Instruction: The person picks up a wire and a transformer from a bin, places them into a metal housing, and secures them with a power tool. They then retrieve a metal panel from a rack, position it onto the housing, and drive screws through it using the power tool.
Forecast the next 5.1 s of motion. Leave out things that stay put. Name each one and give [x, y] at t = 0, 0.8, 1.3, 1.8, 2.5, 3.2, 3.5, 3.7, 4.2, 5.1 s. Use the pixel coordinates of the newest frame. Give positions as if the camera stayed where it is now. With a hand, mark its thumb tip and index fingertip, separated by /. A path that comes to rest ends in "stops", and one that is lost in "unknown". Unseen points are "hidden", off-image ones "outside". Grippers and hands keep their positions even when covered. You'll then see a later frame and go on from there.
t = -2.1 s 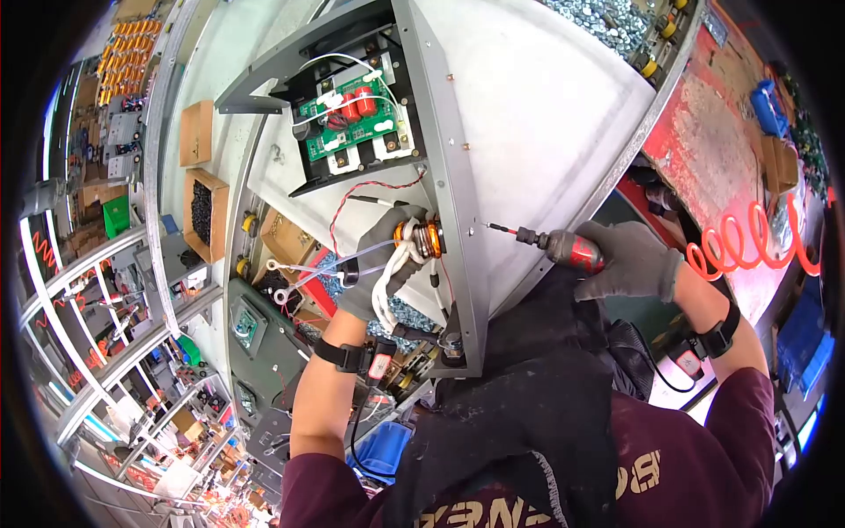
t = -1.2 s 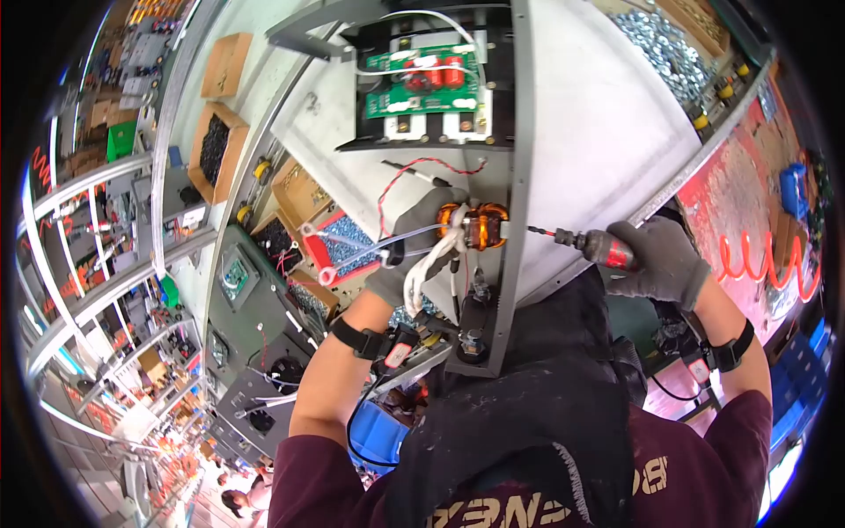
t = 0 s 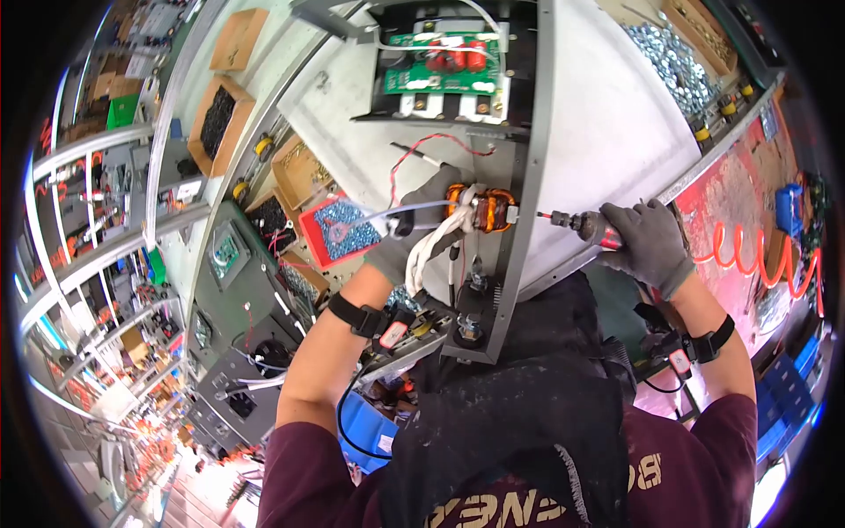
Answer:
dark gray metal housing: [478, 139] [443, 111] [391, 123] [375, 222] [381, 249] [398, 226] [379, 206] [379, 170] [372, 158] [336, 231]
silver pneumatic wrench with long socket: hidden hidden hidden outside [515, 106] [493, 113] [476, 114] outside hidden hidden
copper coil transformer with white leads: [482, 209] [452, 217] [409, 258] [384, 284] [388, 291] [401, 276] [387, 279] [394, 275] [381, 277] [308, 328]
left hand: [461, 208]/[465, 186] [462, 317]/[482, 307] [439, 329]/[455, 307] [397, 311]/[439, 324] [382, 307]/[431, 325] [394, 303]/[433, 323] [387, 321]/[429, 330] [392, 325]/[427, 327] [395, 316]/[431, 330] [374, 356]/[368, 351]
right hand: [605, 258]/[611, 209] [710, 93]/[716, 66] unknown

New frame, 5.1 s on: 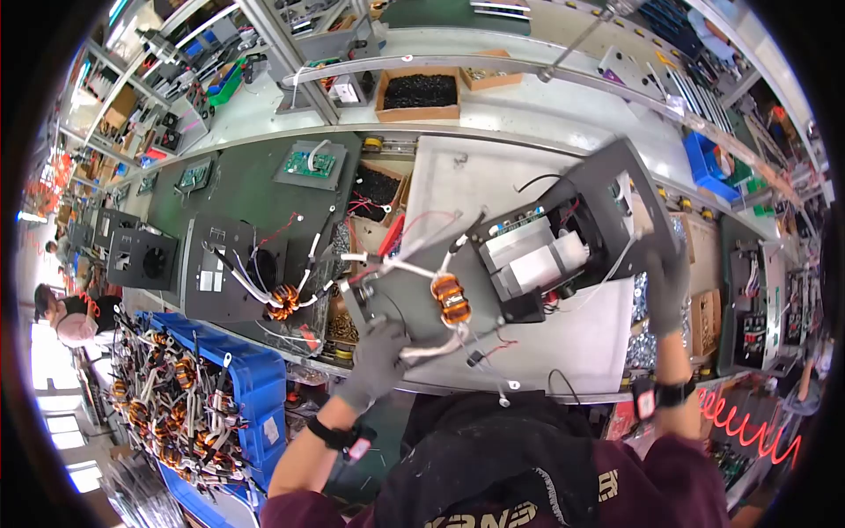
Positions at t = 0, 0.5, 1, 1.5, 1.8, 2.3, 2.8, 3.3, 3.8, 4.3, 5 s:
dark gray metal housing: [515, 271] [553, 347] [557, 346] [563, 292] [569, 296] [603, 292] stops
copper coil transformer with white leads: [450, 300] [501, 337] [509, 335] [521, 277] [534, 281] [575, 283] stops
left hand: [413, 355]/[408, 348] [437, 356]/[448, 348] [438, 289]/[427, 275] [421, 242]/[426, 249] [438, 269]/[440, 262] [406, 376]/[412, 369] [393, 352]/[394, 344] [356, 316]/[354, 305] [351, 320]/[353, 317] [332, 310]/[336, 314] [432, 340]/[416, 340]
right hand: [651, 253]/[655, 237] [641, 429]/[652, 412] [684, 337]/[681, 340] [666, 389]/[668, 377] [638, 395]/[642, 389] [615, 302]/[616, 291] [620, 266]/[614, 273] [620, 312]/[619, 320] [640, 331]/[639, 332] [653, 369]/[650, 367] [674, 430]/[668, 432]

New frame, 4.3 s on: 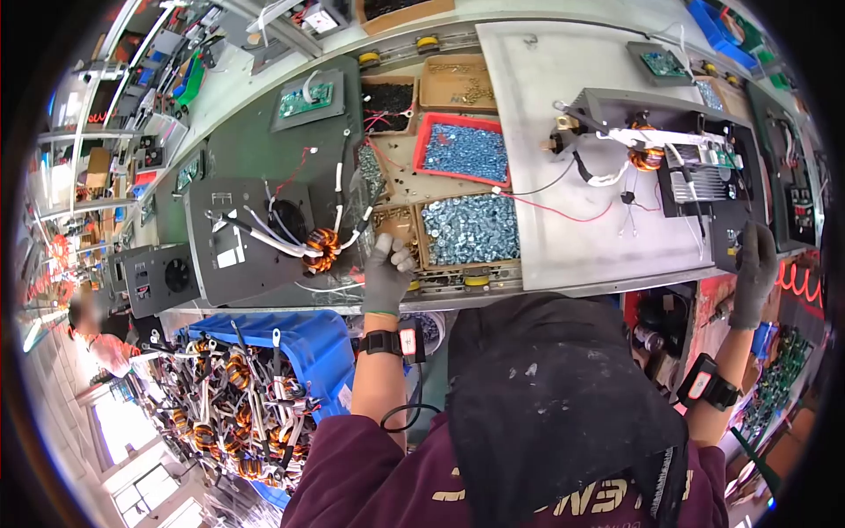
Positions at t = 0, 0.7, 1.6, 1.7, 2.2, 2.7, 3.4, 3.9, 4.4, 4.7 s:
red pneumatic screwdriver: hidden [747, 294] [822, 284] hidden [809, 173] [791, 168] [790, 155] [803, 172] [795, 163] [792, 158]
left hand: [381, 237]/[386, 241] [501, 242]/[484, 248] [680, 110]/[675, 129] [723, 141]/[716, 158] [730, 139]/[724, 166] [710, 141]/[709, 156] [716, 154]/[706, 149] [725, 151]/[718, 144] [713, 147]/[703, 147] [710, 146]/[699, 143]
right hand: [750, 228]/[745, 227] [762, 306]/[756, 309] unknown

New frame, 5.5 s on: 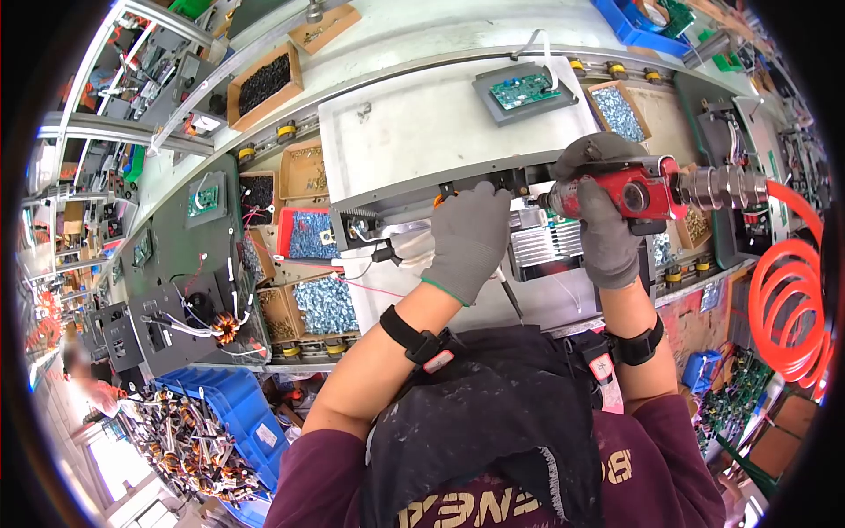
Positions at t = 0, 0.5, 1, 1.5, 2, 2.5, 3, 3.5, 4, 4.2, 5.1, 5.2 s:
red pneumatic screwdriver: [618, 194] [592, 170] [581, 173] [579, 168] [589, 310] [561, 362] [612, 361] [633, 294] [631, 283] [636, 282] [656, 218] [655, 216]
left hand: [498, 217]/[498, 203] [487, 217]/[488, 213] [486, 218]/[489, 212] [453, 225]/[470, 221] [459, 246]/[479, 248] [459, 258]/[474, 272] [496, 285]/[494, 290] [488, 278]/[495, 272] [492, 274]/[500, 266] [499, 271]/[506, 267] [525, 245]/[524, 236] [527, 253]/[533, 240]
right hand: [572, 182]/[587, 148] [544, 165]/[552, 139] [531, 173]/[540, 149] [532, 171]/[538, 142] [560, 315]/[578, 228] [538, 368]/[546, 286] [589, 364]/[604, 298] [640, 273]/[631, 255] [639, 260]/[629, 246] [644, 262]/[634, 244] [632, 203]/[640, 165] [627, 200]/[634, 159]

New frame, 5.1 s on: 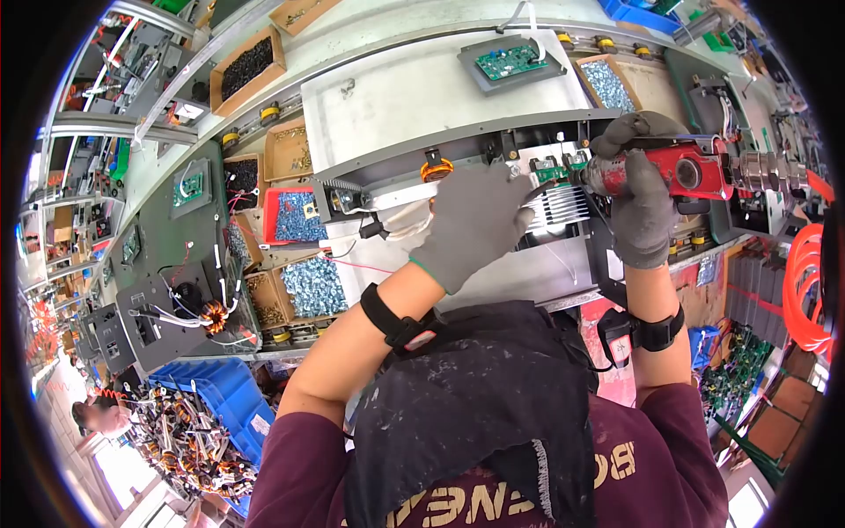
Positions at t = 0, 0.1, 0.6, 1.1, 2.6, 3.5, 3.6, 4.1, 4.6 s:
red pneumatic screwdriver: [654, 172] [653, 170] [634, 168] [648, 268] outside [555, 488] [577, 467] [763, 314] [757, 198]
left hand: [516, 208]/[515, 199] [519, 218]/[524, 204] [524, 230]/[527, 211] [421, 272]/[448, 253] [413, 303]/[432, 334] [440, 300]/[454, 330] [407, 293]/[410, 311] [490, 193]/[489, 160] [543, 177]/[551, 159]
right hand: [628, 155]/[634, 118] [623, 152]/[627, 113] [589, 160]/[605, 131] [649, 263]/[643, 183] outside/[484, 498] [565, 522]/[600, 447] [594, 502]/[634, 424] [795, 342]/[790, 257] [777, 220]/[769, 148]

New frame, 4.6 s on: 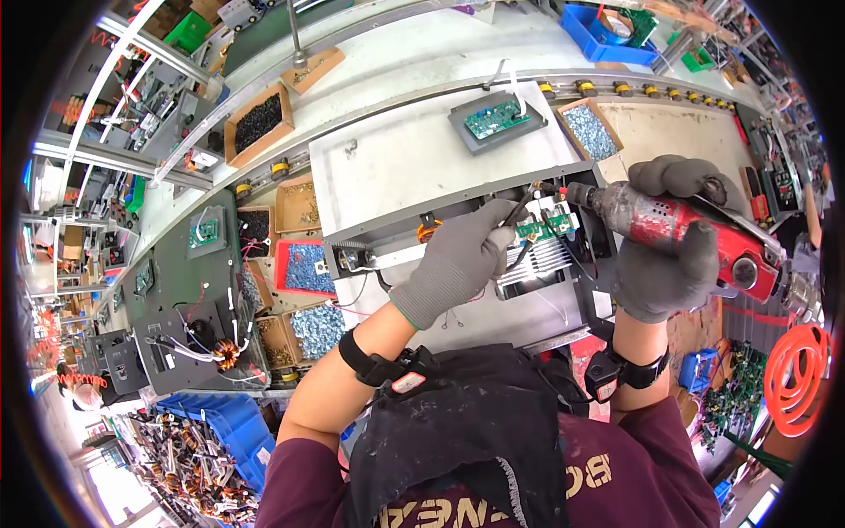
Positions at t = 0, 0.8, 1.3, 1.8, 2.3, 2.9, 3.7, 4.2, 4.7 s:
red pneumatic screwdriver: [680, 231] [646, 193] [638, 200] [725, 300] [642, 361] [625, 383] [573, 453] [552, 466] [478, 463]
left hand: [509, 235]/[518, 217] [528, 265]/[539, 237] [527, 266]/[544, 242] [557, 326]/[556, 318] [419, 349]/[425, 334] [284, 311]/[283, 312] [316, 256]/[317, 251] [329, 267]/[332, 262] [325, 312]/[331, 310]
right hand: [700, 246]/[695, 180] [612, 181]/[625, 159] [601, 196]/[611, 170] [727, 294]/[735, 259] [634, 354]/[641, 349] [612, 377]/[619, 373] [562, 435]/[579, 429] [543, 448]/[560, 441] [461, 450]/[504, 424]

